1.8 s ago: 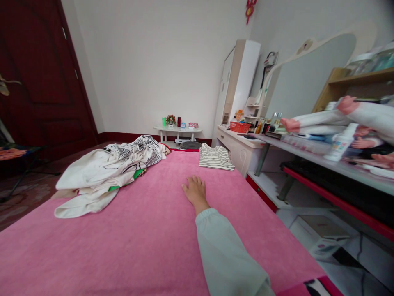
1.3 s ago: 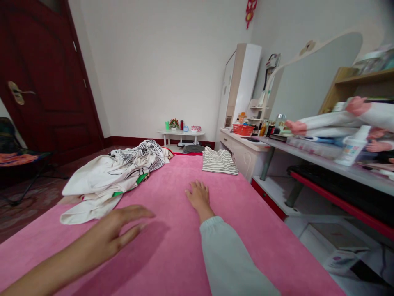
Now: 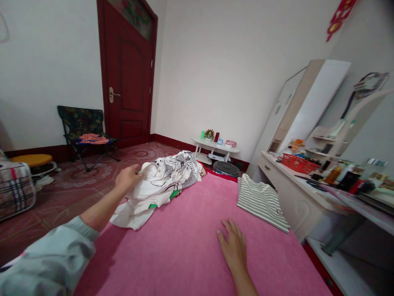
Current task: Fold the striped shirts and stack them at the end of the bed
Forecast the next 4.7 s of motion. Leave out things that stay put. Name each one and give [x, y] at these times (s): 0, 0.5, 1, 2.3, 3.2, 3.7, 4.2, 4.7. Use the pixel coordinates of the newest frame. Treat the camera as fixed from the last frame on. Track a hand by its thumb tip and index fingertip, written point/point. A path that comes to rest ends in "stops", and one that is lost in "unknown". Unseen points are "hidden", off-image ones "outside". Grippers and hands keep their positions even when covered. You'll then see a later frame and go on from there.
white shirt with black stripes, dots and smiley print: [169, 174] [206, 232] [203, 232] [208, 292] [198, 268] [209, 291] [207, 269] [195, 249]
left hand: [142, 173]/[136, 164] outside [194, 236]/[199, 214] [175, 209]/[180, 218] [185, 201]/[181, 198] [204, 238]/[202, 223] [201, 216]/[200, 206] [189, 228]/[191, 211]
right hand: [221, 232]/[223, 222] [230, 225]/[228, 220] [238, 221]/[236, 216] unknown

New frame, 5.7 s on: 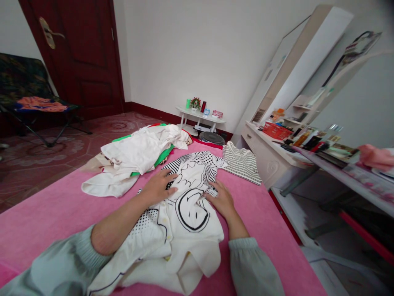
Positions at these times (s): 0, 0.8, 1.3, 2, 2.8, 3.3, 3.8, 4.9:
white shirt with black stripes, dots and smiley print: [180, 206] [180, 206] [181, 208] [188, 211] [177, 218] [191, 186] [200, 164] [205, 145]
left hand: [177, 188]/[178, 176] [176, 187]/[178, 176] [176, 187]/[178, 176] [166, 182]/[165, 179] [123, 206]/[133, 185] unknown
right hand: [205, 194]/[209, 183] [205, 193]/[209, 183] [209, 189]/[211, 190] [257, 186]/[262, 183] [245, 219]/[240, 218] unknown

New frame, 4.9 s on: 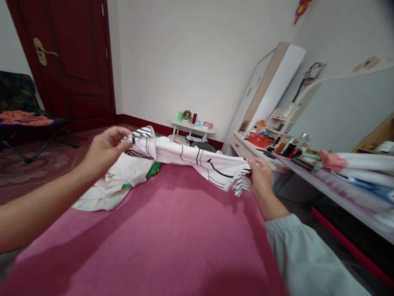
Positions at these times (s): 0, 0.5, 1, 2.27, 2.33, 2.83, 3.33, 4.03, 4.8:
white shirt with black stripes, dots and smiley print: [191, 156] [186, 210] [181, 218] [186, 211] [187, 212] [183, 204] [183, 202] [183, 202] [186, 206]
right hand: [254, 157]/[255, 157] [261, 235]/[255, 233] [253, 255]/[256, 263] unknown

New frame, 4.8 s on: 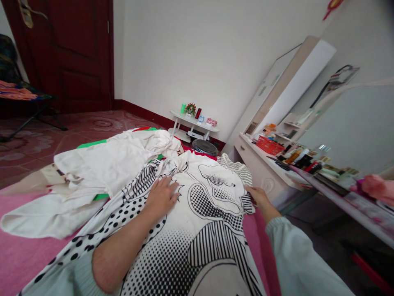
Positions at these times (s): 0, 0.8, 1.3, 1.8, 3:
left hand: [177, 193]/[179, 184] [177, 193]/[179, 185] [177, 193]/[179, 184] [177, 193]/[179, 184] [158, 156]/[153, 148]
right hand: [245, 186]/[245, 188] [226, 198]/[226, 191] [249, 187]/[255, 181] unknown

